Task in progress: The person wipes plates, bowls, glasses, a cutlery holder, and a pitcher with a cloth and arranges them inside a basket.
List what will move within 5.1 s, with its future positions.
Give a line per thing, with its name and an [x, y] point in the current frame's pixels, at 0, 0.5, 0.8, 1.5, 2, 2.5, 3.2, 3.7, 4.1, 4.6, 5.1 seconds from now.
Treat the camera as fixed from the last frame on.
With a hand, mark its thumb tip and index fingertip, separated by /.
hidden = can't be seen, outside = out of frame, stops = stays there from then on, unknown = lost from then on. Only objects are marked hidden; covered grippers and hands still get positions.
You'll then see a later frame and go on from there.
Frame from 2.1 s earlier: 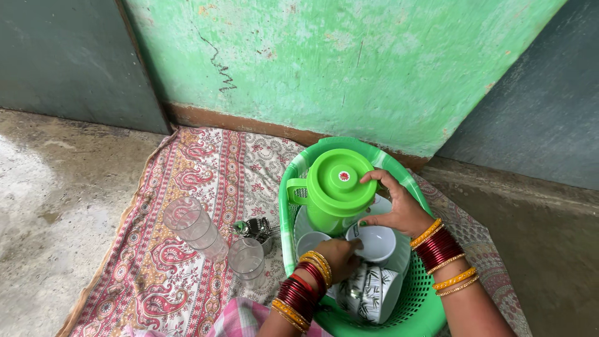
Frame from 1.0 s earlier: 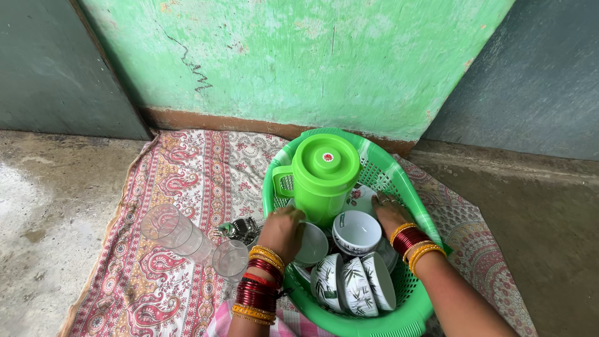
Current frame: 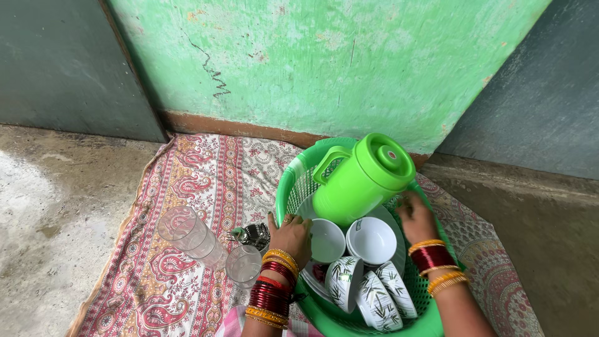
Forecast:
green plastic pitcher: [361, 180] [357, 176] [371, 175] stops
white leaf-patterned bowl: [325, 241] [325, 241] [325, 241] [325, 241] [325, 241] hidden hidden [326, 227] stops
white leaf-patterned bowl: [343, 283] [343, 283] [343, 283] [343, 283] [341, 261] [327, 210] stops
white leaf-patterned bowl: [373, 239] [373, 239] [373, 239] [373, 239] [373, 239] [373, 239] [373, 239] [375, 232] [377, 234] [378, 233] [385, 227]
white leaf-patterned bowl: [365, 258] [365, 258] [365, 258] [365, 258] [365, 258] [365, 258] [365, 258] [365, 258] [371, 252] [373, 250] [380, 244]
left hand: [307, 234]/[308, 226] [315, 243]/[310, 228] [313, 242]/[309, 229] [319, 234]/[312, 222] [324, 250]/[317, 253] [315, 217]/[304, 231] [320, 232]/[309, 215] [325, 238]/[313, 226] [325, 236]/[311, 221] [325, 238]/[311, 215] [321, 237]/[308, 208]
right hand: [400, 211]/[399, 194] [376, 195]/[396, 164] [393, 199]/[404, 168] [405, 212]/[422, 184] [354, 247]/[349, 220] [352, 237]/[340, 233] [343, 239]/[333, 231] [405, 254]/[392, 237] [395, 263]/[395, 253] [398, 263]/[385, 241] [404, 259]/[399, 248]

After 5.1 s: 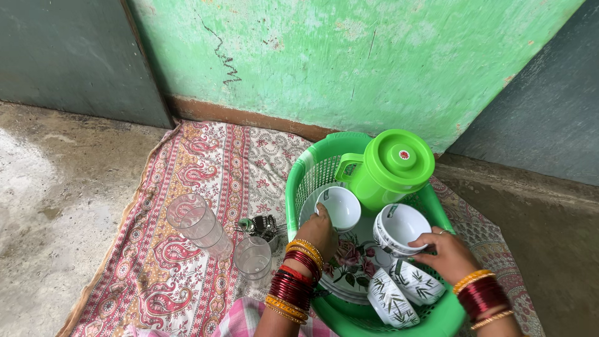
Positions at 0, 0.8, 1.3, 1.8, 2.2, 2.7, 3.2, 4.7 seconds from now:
white leaf-patterned bowl: [404, 227] [344, 195] [344, 195] [341, 190] [342, 189] [424, 245] [422, 260] hidden
white leaf-patterned bowl: [394, 242] [342, 211] [342, 210] [339, 208] [340, 207] [337, 194] stops
white leaf-patterned bowl: [391, 301] [391, 301] [391, 301] [391, 301] [391, 301] [391, 301] [385, 300] [370, 227]
white leaf-patterned bowl: [417, 282] [417, 282] [417, 282] [417, 282] [417, 282] [417, 282] [448, 285] hidden
left hand: [330, 232]/[317, 203] [327, 224]/[314, 202] [326, 222]/[316, 201] [328, 222]/[312, 193] [331, 222]/[314, 193] [343, 220]/[336, 213] [369, 277]/[350, 270] [346, 226]/[339, 224]
right hand: [414, 258]/[409, 247] [357, 227]/[355, 210] [351, 229]/[353, 201] [346, 218]/[353, 196] [355, 212]/[357, 205] [442, 270]/[437, 258] [438, 298]/[437, 273] [392, 268]/[408, 212]

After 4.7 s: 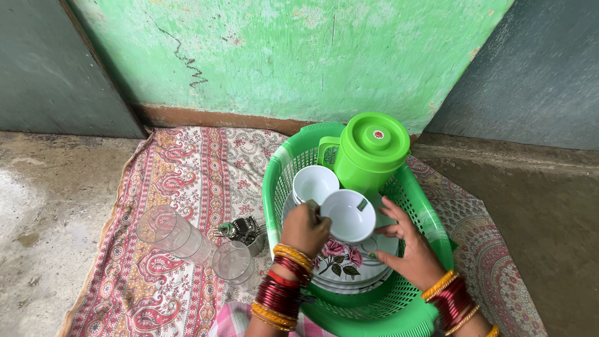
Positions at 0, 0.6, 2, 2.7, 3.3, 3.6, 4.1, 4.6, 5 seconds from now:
clear drinking glass: [238, 272] [238, 272] [238, 272] [238, 272] [238, 272] [238, 272] [239, 272] [238, 271] [253, 264]
left hand: [325, 218]/[319, 217] [332, 228]/[320, 232] [324, 221]/[310, 211] [321, 221]/[304, 200] [281, 218]/[265, 198] [231, 245]/[221, 234] [217, 248]/[216, 246] [203, 254]/[207, 253] [204, 256]/[215, 244]
right hand: [374, 255]/[385, 198] [375, 244]/[371, 232] [375, 240]/[379, 217] [375, 242]/[376, 222] [382, 236]/[387, 216] [383, 238]/[388, 217] [380, 237]/[383, 221] [381, 236]/[382, 226] [376, 238]/[384, 221]

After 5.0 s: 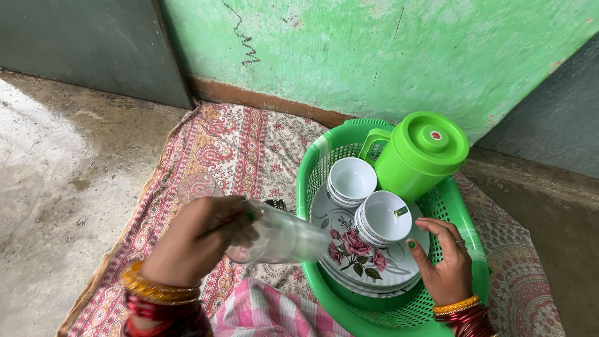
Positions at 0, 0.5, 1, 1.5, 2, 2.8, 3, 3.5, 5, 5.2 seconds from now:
clear drinking glass: [265, 234] [383, 248] [416, 232] [375, 210] [308, 192] [346, 197] [333, 189] [364, 202] [477, 202] [471, 200]
clear drinking glass: [292, 240] [398, 265] [421, 258] [410, 238] [460, 235] [436, 223] [434, 222] [428, 220] hidden hidden
left hand: [248, 223]/[258, 214] [371, 231]/[373, 226] [440, 260]/[423, 210] [395, 215]/[371, 176] [288, 167]/[292, 155] [360, 189]/[339, 166] [345, 181]/[322, 159] [389, 209]/[362, 177] [424, 256]/[416, 217] [424, 268]/[421, 222]
right hand: [413, 238]/[423, 222] [382, 292]/[399, 235] [403, 275]/[421, 230] [399, 263]/[441, 233] [427, 243]/[468, 222] [433, 230]/[443, 225] [430, 230]/[432, 223] [431, 233]/[429, 209] [462, 216]/[505, 204] [455, 212]/[498, 200]

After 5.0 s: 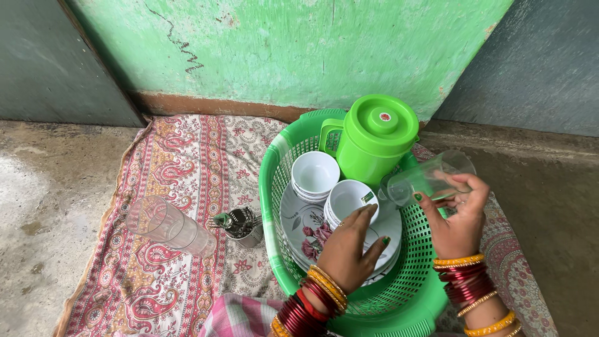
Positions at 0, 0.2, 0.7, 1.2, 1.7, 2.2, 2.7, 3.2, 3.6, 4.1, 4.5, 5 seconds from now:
clear drinking glass: [430, 179] [425, 178] [403, 181] [397, 180] [400, 186] stops
left hand: [385, 241]/[374, 204] [389, 252]/[381, 207] [395, 258]/[389, 207] [394, 261]/[385, 210] [391, 257]/[381, 206] [387, 274]/[374, 221] [364, 285]/[338, 258] [375, 297]/[336, 301] [375, 298]/[336, 304] [369, 297]/[334, 298] [373, 299]/[337, 298] [300, 267]/[291, 250]
right hand: [419, 195]/[456, 177] [412, 192]/[450, 174] [396, 202]/[416, 175] [398, 208]/[416, 168] [397, 216]/[424, 165] [401, 252]/[412, 221] [392, 252]/[399, 256] [399, 266]/[408, 272] [400, 267]/[409, 273] [403, 251]/[404, 253] [405, 248]/[405, 253] [412, 252]/[413, 261]

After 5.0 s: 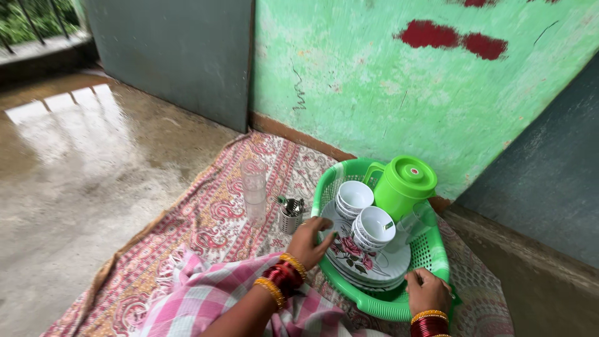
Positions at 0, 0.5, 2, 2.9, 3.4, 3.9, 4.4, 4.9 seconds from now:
stack of clear glasses: [256, 200] [260, 195] [316, 244] [335, 256] [334, 277] [343, 272] [344, 269] [348, 270]
clear drinking glass: [254, 175] [254, 176] [360, 241] [469, 257] [429, 253] [401, 258] [396, 253] [396, 253]
left hand: [333, 233]/[330, 224] [272, 180]/[264, 167] [350, 265]/[354, 219] [349, 264]/[348, 230] [373, 283]/[371, 240] [370, 282]/[361, 245] [369, 280]/[360, 244] [369, 282]/[359, 249]
right hand: [409, 273]/[409, 282] [394, 249]/[393, 251] [358, 251]/[375, 232] [489, 269]/[490, 254] [429, 257]/[464, 249] [403, 264]/[418, 257] [408, 269]/[421, 242] [410, 258]/[416, 252]

